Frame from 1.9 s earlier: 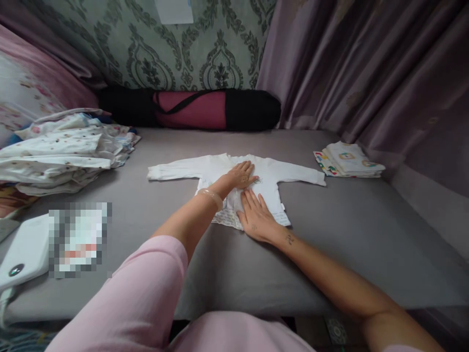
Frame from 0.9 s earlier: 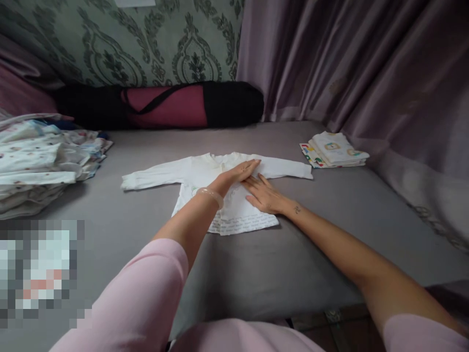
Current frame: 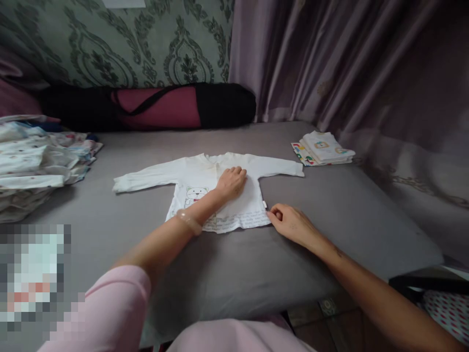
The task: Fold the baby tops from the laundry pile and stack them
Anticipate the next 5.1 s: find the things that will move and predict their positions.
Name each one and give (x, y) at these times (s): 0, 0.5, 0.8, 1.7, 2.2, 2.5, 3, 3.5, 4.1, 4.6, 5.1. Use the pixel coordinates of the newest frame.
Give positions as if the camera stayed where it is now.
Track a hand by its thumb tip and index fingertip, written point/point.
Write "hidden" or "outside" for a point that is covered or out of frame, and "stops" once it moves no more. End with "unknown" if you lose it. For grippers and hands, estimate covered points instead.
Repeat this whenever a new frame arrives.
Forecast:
left hand: (247, 179)/(245, 177) (249, 214)/(243, 191) (250, 218)/(243, 190) (181, 174)/(185, 166) (179, 173)/(185, 165) (179, 173)/(185, 165) (162, 183)/(163, 186) (172, 219)/(171, 222) (164, 221)/(164, 224) (170, 220)/(164, 230) (192, 197)/(194, 196)
right hand: (269, 211)/(271, 216) (269, 214)/(268, 215) (272, 214)/(268, 211) (187, 185)/(193, 171) (169, 219)/(175, 196) (154, 258)/(161, 223) (166, 227)/(167, 237) (168, 183)/(170, 182) (171, 173)/(172, 179) (255, 196)/(265, 205) (242, 185)/(242, 184)

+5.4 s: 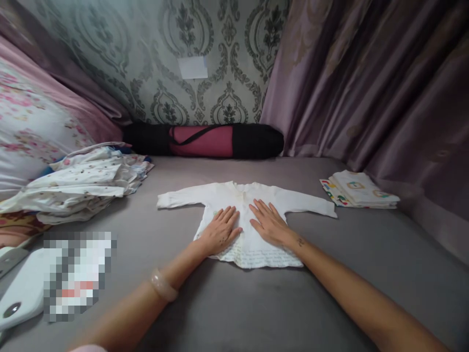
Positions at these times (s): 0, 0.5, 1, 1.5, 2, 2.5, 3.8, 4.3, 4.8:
left hand: (242, 229)/(240, 214) (233, 244)/(233, 223) (240, 262)/(245, 239) (243, 267)/(247, 244) (258, 199)/(258, 194) (263, 201)/(258, 190) (236, 182)/(231, 185) stops
right hand: (251, 222)/(249, 207) (255, 269)/(246, 243) (258, 210)/(253, 204) (257, 184)/(255, 187) (257, 183)/(257, 185) (259, 181)/(257, 181) (237, 197)/(232, 198) stops

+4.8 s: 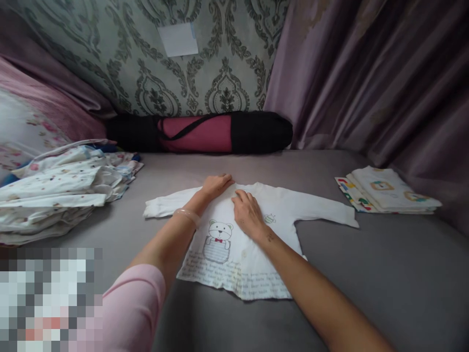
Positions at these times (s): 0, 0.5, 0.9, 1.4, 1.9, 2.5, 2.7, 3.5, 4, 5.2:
left hand: (233, 182)/(230, 182) (219, 177)/(219, 176) (271, 201)/(273, 192) (279, 207)/(273, 191) (279, 208)/(276, 193) (290, 210)/(282, 194) (292, 217)/(282, 193) unknown
right hand: (237, 204)/(232, 203) (237, 205)/(229, 202) (279, 200)/(273, 190) (290, 200)/(291, 192) (341, 210)/(341, 202) (347, 196)/(348, 193) (344, 183)/(349, 183) (283, 175)/(285, 176) (259, 183)/(256, 185) (244, 206)/(244, 193)

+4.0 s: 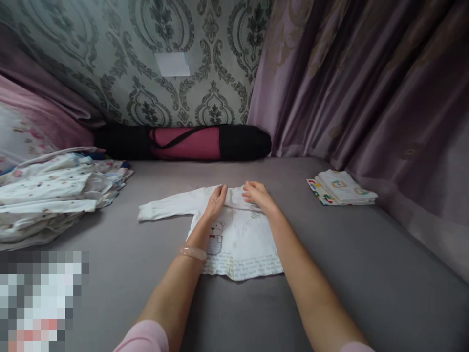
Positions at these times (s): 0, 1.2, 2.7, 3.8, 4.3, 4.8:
left hand: (227, 188)/(227, 188) (233, 196)/(235, 195) (232, 202)/(230, 192) (135, 207)/(127, 210) (152, 209)/(145, 212) (138, 184)/(137, 185)
right hand: (245, 183)/(242, 186) (233, 205)/(233, 194) (251, 198)/(256, 189) (214, 201)/(219, 192) (202, 200)/(207, 189) (200, 201)/(206, 189)

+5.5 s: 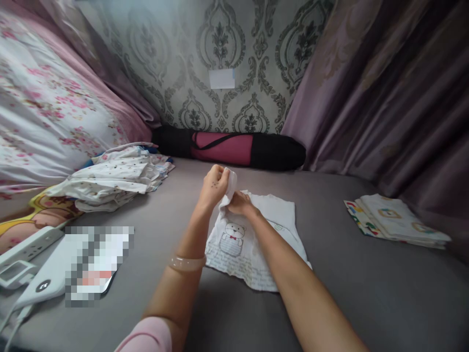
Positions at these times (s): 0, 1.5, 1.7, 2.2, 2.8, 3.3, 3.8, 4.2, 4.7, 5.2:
left hand: (228, 170)/(226, 174) (233, 203)/(235, 191) (232, 200)/(235, 190) (239, 191)/(237, 187) (244, 202)/(241, 194) (249, 206)/(243, 196) (236, 206)/(238, 192) (231, 205)/(227, 202) (231, 212)/(227, 208) (222, 203)/(222, 201)
right hand: (228, 202)/(229, 195) (278, 207)/(279, 200) (286, 208)/(281, 202) (233, 210)/(233, 193) (249, 206)/(253, 196) (265, 210)/(270, 199) (247, 207)/(248, 196) (236, 191)/(230, 189) (234, 191)/(230, 191) (225, 202)/(227, 193)

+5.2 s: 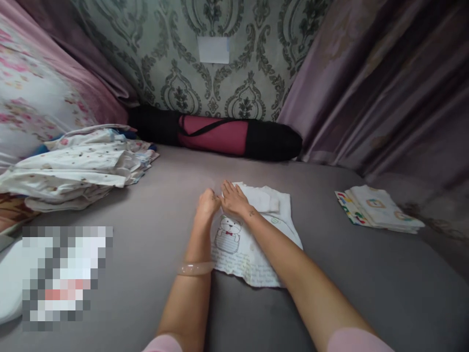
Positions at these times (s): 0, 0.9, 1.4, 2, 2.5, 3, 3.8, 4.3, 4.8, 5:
white long-sleeved baby top with bear print: (254, 233) (251, 228) (255, 229) (255, 231) (258, 237) (260, 232) (263, 207) (256, 202) stops
left hand: (217, 196)/(215, 194) (241, 200)/(236, 190) (237, 198)/(232, 189) (215, 233)/(209, 221) (203, 270)/(215, 251) (209, 235)/(218, 231) (230, 187)/(231, 185) (226, 183)/(225, 182) (225, 197)/(217, 204) (228, 207)/(217, 211)
right hand: (220, 196)/(221, 185) (262, 209)/(266, 196) (293, 216)/(287, 211) (302, 256)/(302, 244) (318, 294)/(298, 275) (317, 257)/(309, 253) (302, 201)/(300, 198) (288, 196)/(288, 195) (293, 209)/(293, 220) (288, 219)/(292, 226)

